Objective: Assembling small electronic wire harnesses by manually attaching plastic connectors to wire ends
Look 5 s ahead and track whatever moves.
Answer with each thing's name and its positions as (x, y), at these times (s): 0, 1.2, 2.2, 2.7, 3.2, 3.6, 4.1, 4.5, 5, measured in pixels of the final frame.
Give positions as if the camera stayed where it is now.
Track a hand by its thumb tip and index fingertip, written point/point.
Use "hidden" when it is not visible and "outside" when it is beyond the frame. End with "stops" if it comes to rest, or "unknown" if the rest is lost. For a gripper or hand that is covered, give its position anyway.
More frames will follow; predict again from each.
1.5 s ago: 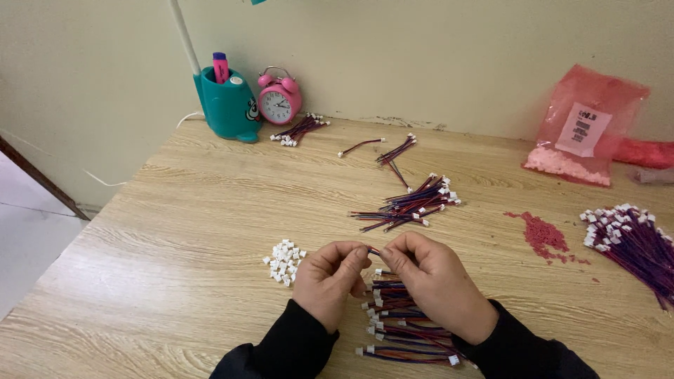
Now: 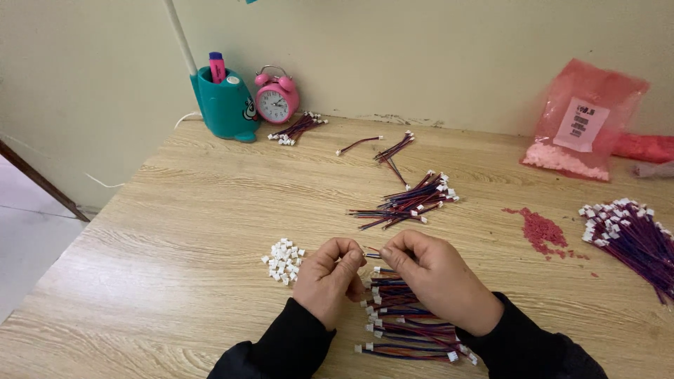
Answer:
multicolored wire harness: (375, 254) (374, 253) (374, 255) (369, 259) (377, 253) (370, 269) (367, 272) (375, 264) (377, 268)
small white plastic connector: hidden hidden hidden hidden hidden hidden hidden (350, 251) (365, 264)
left hand: (359, 249)/(360, 262) (362, 252)/(363, 256) (360, 250)/(364, 254) (360, 249)/(359, 261) (334, 234)/(345, 243) (275, 258)/(277, 251) (304, 249)/(300, 253) (346, 248)/(346, 247) (357, 264)/(368, 256)
right hand: (383, 250)/(395, 267) (380, 254)/(383, 264) (380, 254)/(389, 270) (376, 259)/(380, 271) (382, 254)/(392, 267) (375, 270)/(382, 284) (371, 272)/(379, 286) (380, 263)/(388, 278) (383, 267)/(394, 283)

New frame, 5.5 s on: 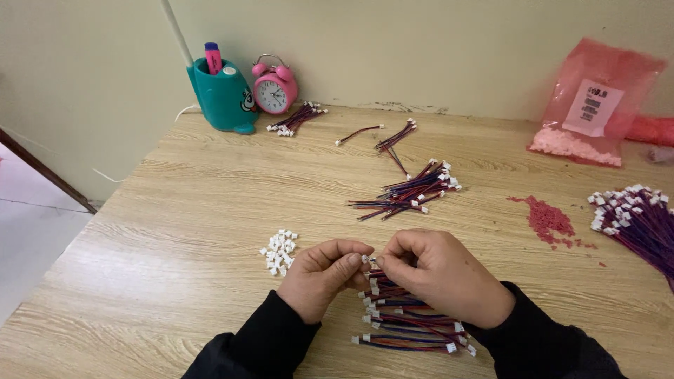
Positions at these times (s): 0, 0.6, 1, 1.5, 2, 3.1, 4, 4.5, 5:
multicolored wire harness: (374, 260) (373, 264) (368, 261) (364, 254) (365, 246) (367, 249) (367, 253) (407, 263) (405, 264)
small white plastic connector: (365, 258) (369, 264) (366, 262) (357, 253) (354, 246) (357, 251) (364, 253) (377, 260) (375, 262)
left hand: (358, 258)/(369, 252) (364, 263)/(370, 259) (363, 258)/(369, 254) (352, 253)/(360, 249) (348, 249)/(354, 241) (351, 252)/(356, 246) (358, 255)/(360, 250) (372, 262)/(377, 263) (363, 257)/(369, 252)
right hand: (379, 260)/(392, 274) (376, 263)/(387, 274) (372, 259)/(381, 271) (369, 267)/(367, 264) (360, 275)/(357, 270) (369, 253)/(378, 257) (371, 260)/(379, 260) (423, 208)/(423, 201) (413, 207)/(416, 205)

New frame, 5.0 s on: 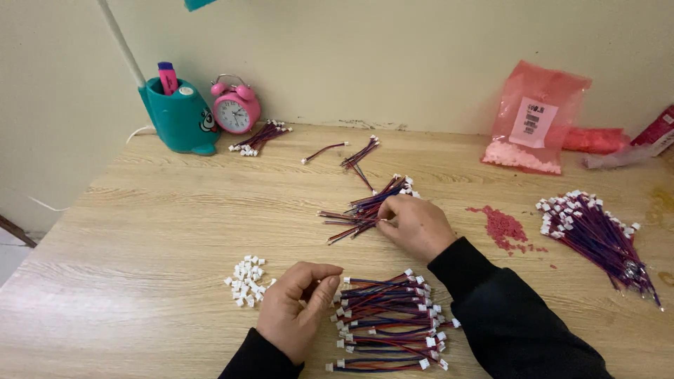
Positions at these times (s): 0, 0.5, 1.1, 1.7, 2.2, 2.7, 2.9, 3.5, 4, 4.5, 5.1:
multicolored wire harness: (353, 219) (346, 252) (351, 253) (325, 262) (326, 263) (325, 260) (325, 263) (323, 258) (323, 258) (319, 260) (321, 269)
left hand: (333, 279)/(339, 273) (333, 279)/(318, 247) (312, 266)/(316, 274) (313, 264)/(315, 254) (312, 263)/(317, 263) (310, 261)/(316, 256) (312, 263)/(317, 264) (305, 261)/(313, 256) (306, 259)/(314, 258) (302, 263)/(306, 265) (255, 246)/(259, 240)
right hand: (380, 223)/(384, 221) (355, 254)/(356, 249) (390, 240)/(387, 236) (330, 266)/(333, 272) (332, 268)/(337, 278) (330, 265)/(337, 277) (330, 268)/(337, 279) (328, 262)/(333, 270) (328, 262)/(336, 272) (326, 263)/(326, 254) (328, 270)/(330, 276)

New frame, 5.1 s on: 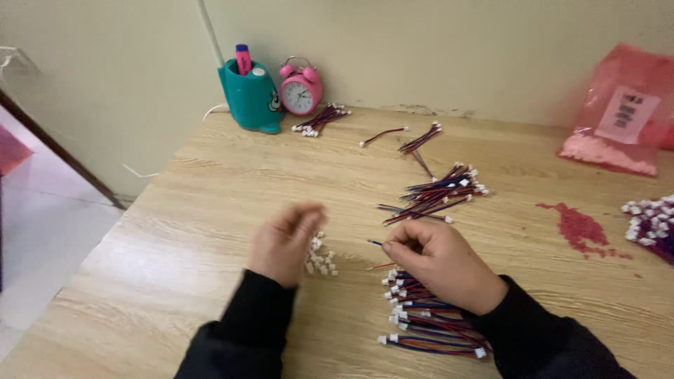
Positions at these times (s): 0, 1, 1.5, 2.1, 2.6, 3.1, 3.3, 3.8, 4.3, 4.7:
multicolored wire harness: (379, 244) (379, 249) (402, 236) (398, 244) (399, 245) (400, 245) (399, 245) (399, 245) (395, 248) (392, 244)
small white plastic connector: hidden hidden (388, 231) (386, 243) stops
left hand: (316, 218)/(320, 213) (308, 225)/(310, 224) (382, 232)/(389, 224) (380, 241)/(383, 238) stops
right hand: (387, 246)/(388, 252) (384, 250)/(391, 262) (410, 236)/(414, 247) (408, 244)/(416, 254) (414, 246)/(417, 256) (413, 246)/(417, 255) (415, 247)/(416, 255) (414, 248)/(418, 255) (410, 249)/(412, 256) (401, 242)/(404, 253)

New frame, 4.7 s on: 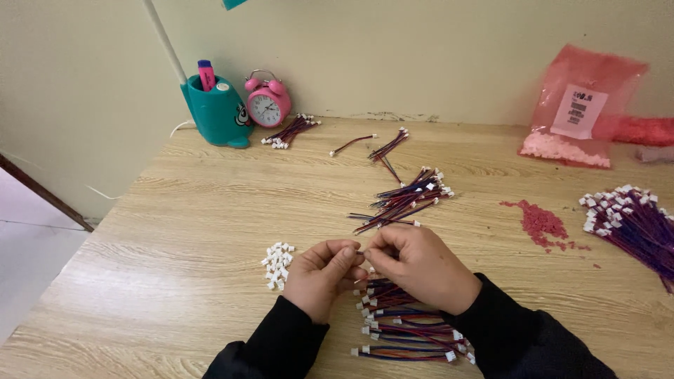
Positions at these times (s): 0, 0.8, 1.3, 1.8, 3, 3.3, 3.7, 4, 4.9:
multicolored wire harness: hidden hidden hidden hidden (374, 229) (384, 227) (409, 262) (423, 245) (433, 189)
small white plastic connector: (356, 253) (353, 251) (354, 252) (358, 253) (371, 269) (371, 269) hidden hidden hidden
left hand: (350, 252)/(354, 248) (347, 249)/(353, 244) (348, 250)/(354, 245) (355, 254)/(358, 248) (343, 246)/(348, 237) (336, 248)/(340, 235) (403, 296)/(403, 256) (345, 267)/(349, 239) (298, 267)/(285, 263)
right hand: (368, 252)/(372, 262) (371, 256)/(378, 259) (372, 257)/(379, 259) (369, 255)/(374, 256) (399, 232)/(409, 223) (408, 237)/(416, 240) (423, 276)/(431, 267) (446, 254)/(450, 239) (481, 197)/(478, 186)

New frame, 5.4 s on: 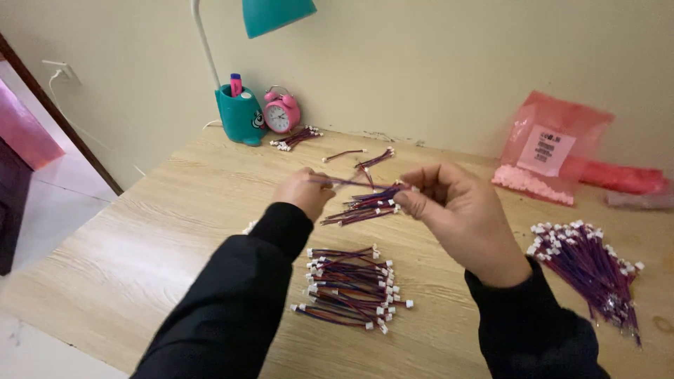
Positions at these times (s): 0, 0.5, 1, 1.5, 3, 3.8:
multicolored wire harness: (363, 184) (357, 198) (367, 200) (349, 205) (351, 210) (352, 212)
left hand: (334, 194)/(331, 185) (350, 195)/(342, 175) (364, 208)/(363, 222) (327, 213)/(330, 222) (339, 208)/(347, 211) (341, 209)/(348, 213)
right hand: (398, 197)/(405, 180) (362, 206)/(366, 190) (374, 204)/(370, 195) (372, 206)/(369, 196) (362, 210)/(369, 221) (359, 212)/(367, 224)

